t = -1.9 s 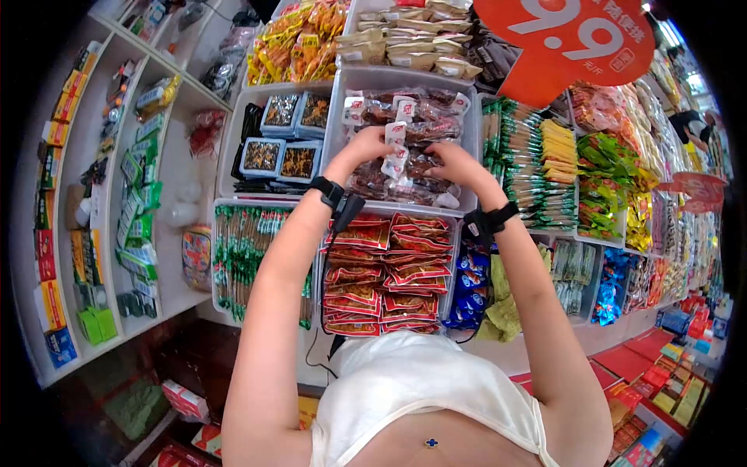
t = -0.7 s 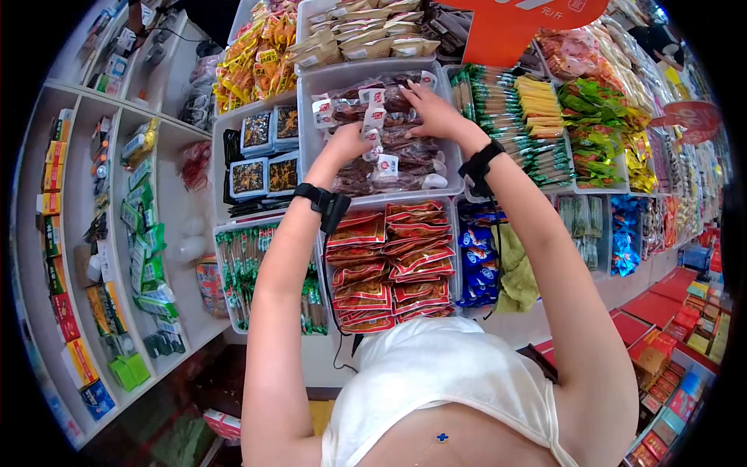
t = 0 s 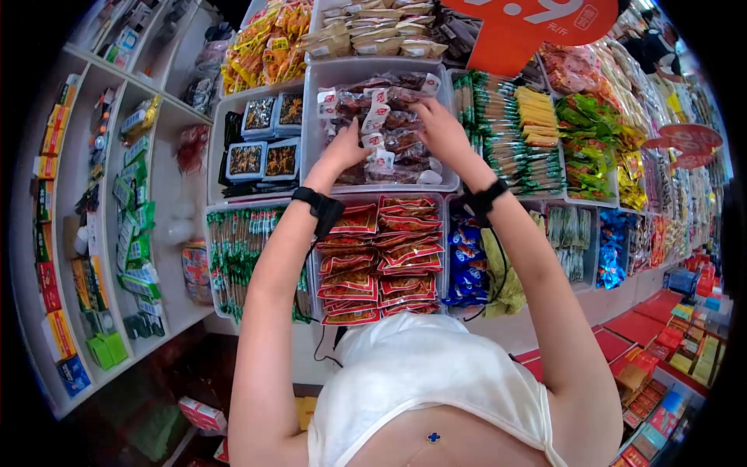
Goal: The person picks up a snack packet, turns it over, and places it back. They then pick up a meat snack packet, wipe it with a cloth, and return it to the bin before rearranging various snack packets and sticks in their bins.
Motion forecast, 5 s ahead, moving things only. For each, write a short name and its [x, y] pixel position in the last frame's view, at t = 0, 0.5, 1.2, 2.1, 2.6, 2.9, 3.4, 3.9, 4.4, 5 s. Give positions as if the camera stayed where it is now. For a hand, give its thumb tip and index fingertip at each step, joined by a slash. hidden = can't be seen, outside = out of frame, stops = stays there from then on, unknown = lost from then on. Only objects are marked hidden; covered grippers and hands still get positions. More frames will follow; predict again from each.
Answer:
clear meat snack packet with white label: [409, 175] [397, 174] [403, 173] [436, 158] [399, 167] [399, 162] [394, 168] [396, 169] [389, 165] [385, 170]
left hand: [370, 149]/[353, 117] [346, 155]/[342, 150] [340, 152]/[336, 149] [403, 186]/[406, 170] [380, 179]/[381, 163] [389, 168]/[394, 165] [359, 166]/[350, 153] [357, 163]/[353, 149] [340, 158]/[340, 149] [323, 153]/[322, 136]
right hand: [420, 134]/[412, 107] [415, 171]/[414, 167] [416, 153]/[417, 148] [443, 152]/[429, 146] [479, 141]/[463, 131] [423, 175]/[414, 147] [422, 162]/[422, 155] [424, 163]/[426, 156] [426, 150]/[426, 150] [416, 163]/[393, 122]

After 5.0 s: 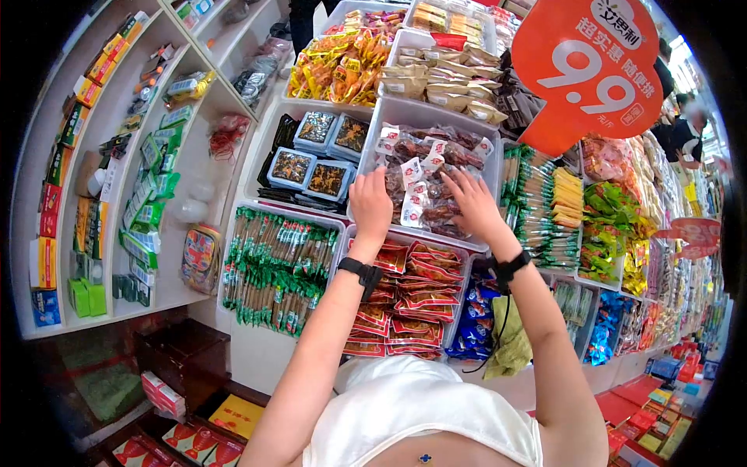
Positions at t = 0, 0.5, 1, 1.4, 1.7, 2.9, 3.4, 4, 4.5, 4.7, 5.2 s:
clear meat snack packet with white label: [432, 218] [432, 218] [432, 218] [432, 218] [432, 218] [437, 203] [423, 186] [436, 200] [442, 208] stops
left hand: [379, 186]/[384, 170] [380, 187]/[384, 169] [379, 187]/[385, 168] [385, 190]/[388, 186] [407, 202]/[401, 191] [407, 192]/[397, 193] [405, 185]/[409, 186] [414, 210]/[404, 180] [414, 208]/[404, 171] [413, 199]/[399, 167] [407, 195]/[394, 173]
right hand: [457, 218]/[448, 176] [450, 219]/[441, 178] [460, 215]/[446, 175] [464, 198]/[451, 162] [456, 204]/[452, 162] [466, 201]/[462, 175] [420, 205]/[424, 200] [454, 220]/[448, 196] [455, 169]/[460, 137] [453, 178]/[451, 143] [454, 167]/[453, 147]

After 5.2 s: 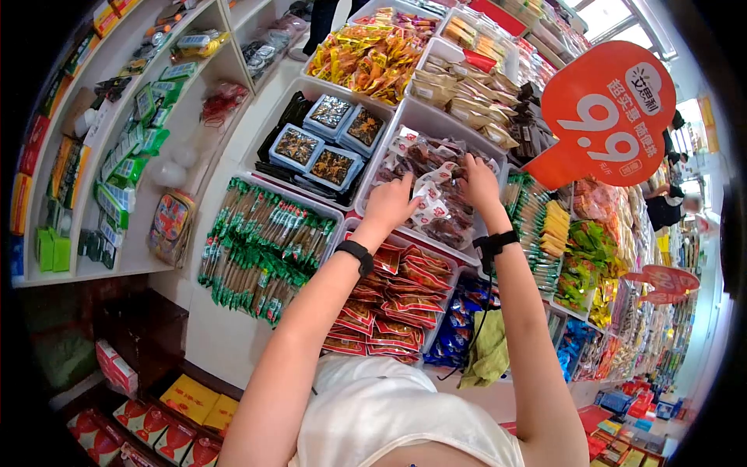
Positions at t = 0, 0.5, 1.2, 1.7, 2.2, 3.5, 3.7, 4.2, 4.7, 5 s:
green cleaning cloth: [487, 348] [487, 348] [494, 343] [498, 390] [407, 433] [217, 358] [247, 306] [383, 319] [373, 302] [375, 299]
left hand: [417, 198]/[408, 174] [412, 188]/[404, 192] [416, 191]/[409, 198] [387, 333]/[372, 327] [402, 425]/[414, 416] [217, 383]/[208, 359] [215, 289]/[203, 286] [231, 285]/[220, 267] [225, 275]/[213, 264] [225, 277]/[215, 267]
right hand: [463, 181]/[467, 162] [463, 182]/[465, 161] [491, 343]/[503, 337] [505, 392]/[509, 387] [423, 440]/[419, 431] [238, 359]/[217, 330] [276, 323]/[274, 297] [397, 338]/[411, 334] [374, 318]/[387, 318] [375, 316]/[387, 315]

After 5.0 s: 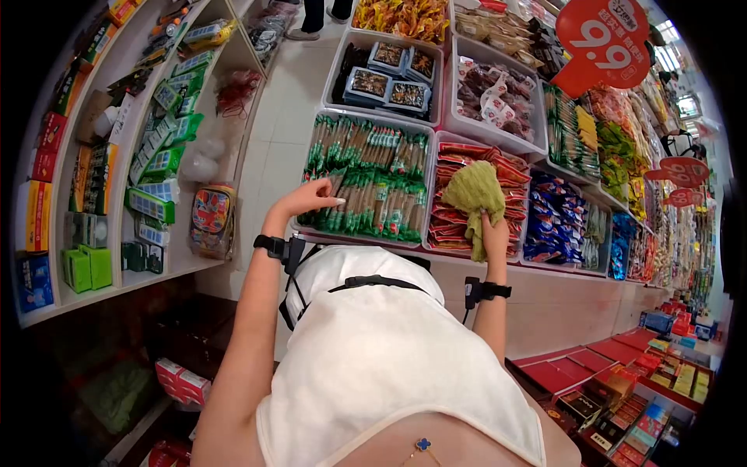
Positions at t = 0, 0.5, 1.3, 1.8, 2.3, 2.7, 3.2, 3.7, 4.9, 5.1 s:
green cleaning cloth: [475, 198] [474, 197] [471, 197] [499, 208] [555, 230] [547, 223] stops
clear meat snack packet with white label: [516, 79] [516, 79] [516, 79] [516, 79] [516, 79] [516, 79] [516, 79] [516, 79] [520, 124] [509, 98]
left hand: [339, 202]/[323, 197] [332, 206]/[323, 199] [350, 201]/[328, 195] [350, 205]/[331, 195] [467, 202]/[472, 185] [512, 164]/[521, 151] [481, 97]/[482, 80] [480, 100]/[478, 83] [515, 106]/[508, 113] [526, 114]/[515, 107]
right hand: [482, 210]/[489, 211] [482, 212]/[489, 212] [481, 214]/[489, 214] [526, 222]/[534, 218] [575, 240]/[588, 237] [606, 158]/[612, 145] [547, 96]/[549, 87] [524, 80]/[525, 79] [534, 140]/[531, 124] [550, 119]/[562, 93]

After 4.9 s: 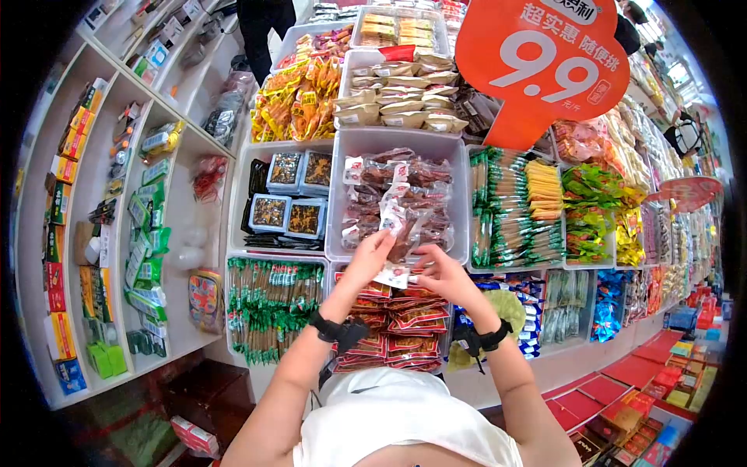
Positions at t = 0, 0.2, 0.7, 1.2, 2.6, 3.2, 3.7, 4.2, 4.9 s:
clear meat snack packet with white label: [400, 257] [375, 234] [369, 234] [366, 237] [349, 229] stops
clear meat snack packet with white label: hidden hidden [421, 172] [421, 172] [418, 159] [388, 136] [421, 151] [422, 150] [397, 164]
left hand: [393, 235]/[393, 236] [400, 250]/[388, 241] [388, 239]/[391, 222] [387, 252]/[388, 245] [402, 253]/[383, 243] stops
right hand: [416, 278]/[418, 251] [428, 255]/[447, 211] [432, 245]/[431, 235] [437, 251]/[439, 249] [407, 142]/[403, 136] [397, 141]/[394, 133] [431, 149]/[426, 146] [429, 149]/[426, 146] [381, 157]/[379, 148]

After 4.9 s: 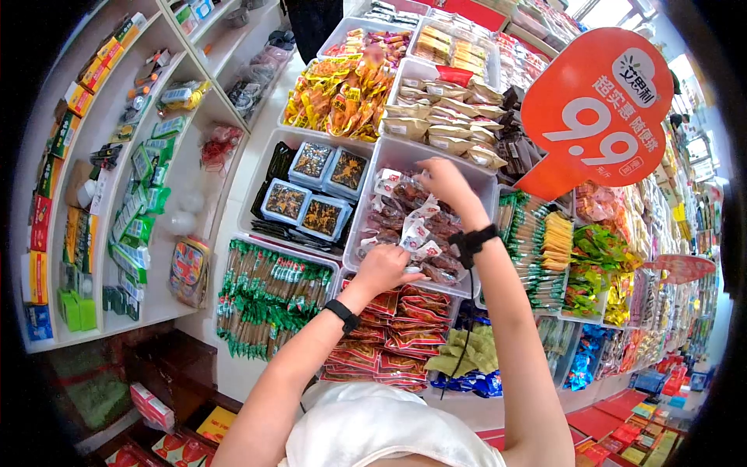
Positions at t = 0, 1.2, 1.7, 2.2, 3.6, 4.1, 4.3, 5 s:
green cleaning cloth: [465, 353] [465, 353] [465, 353] [465, 353] [465, 353] [473, 353] [475, 349] [481, 388]
clear meat snack packet with white label: [427, 184] [445, 182] stops
left hand: [420, 274]/[401, 263] [421, 277]/[399, 266] [421, 276]/[399, 266] [421, 274]/[399, 265] [421, 273]/[434, 246] [421, 277]/[425, 252] [420, 276]/[428, 251] [341, 361]/[340, 335]
right hand: [420, 176]/[421, 166] [470, 176]/[479, 163] [460, 183]/[468, 169] [456, 185]/[458, 172] [539, 355]/[548, 342] [468, 364]/[488, 350] [470, 360]/[490, 350] [495, 397]/[504, 392]

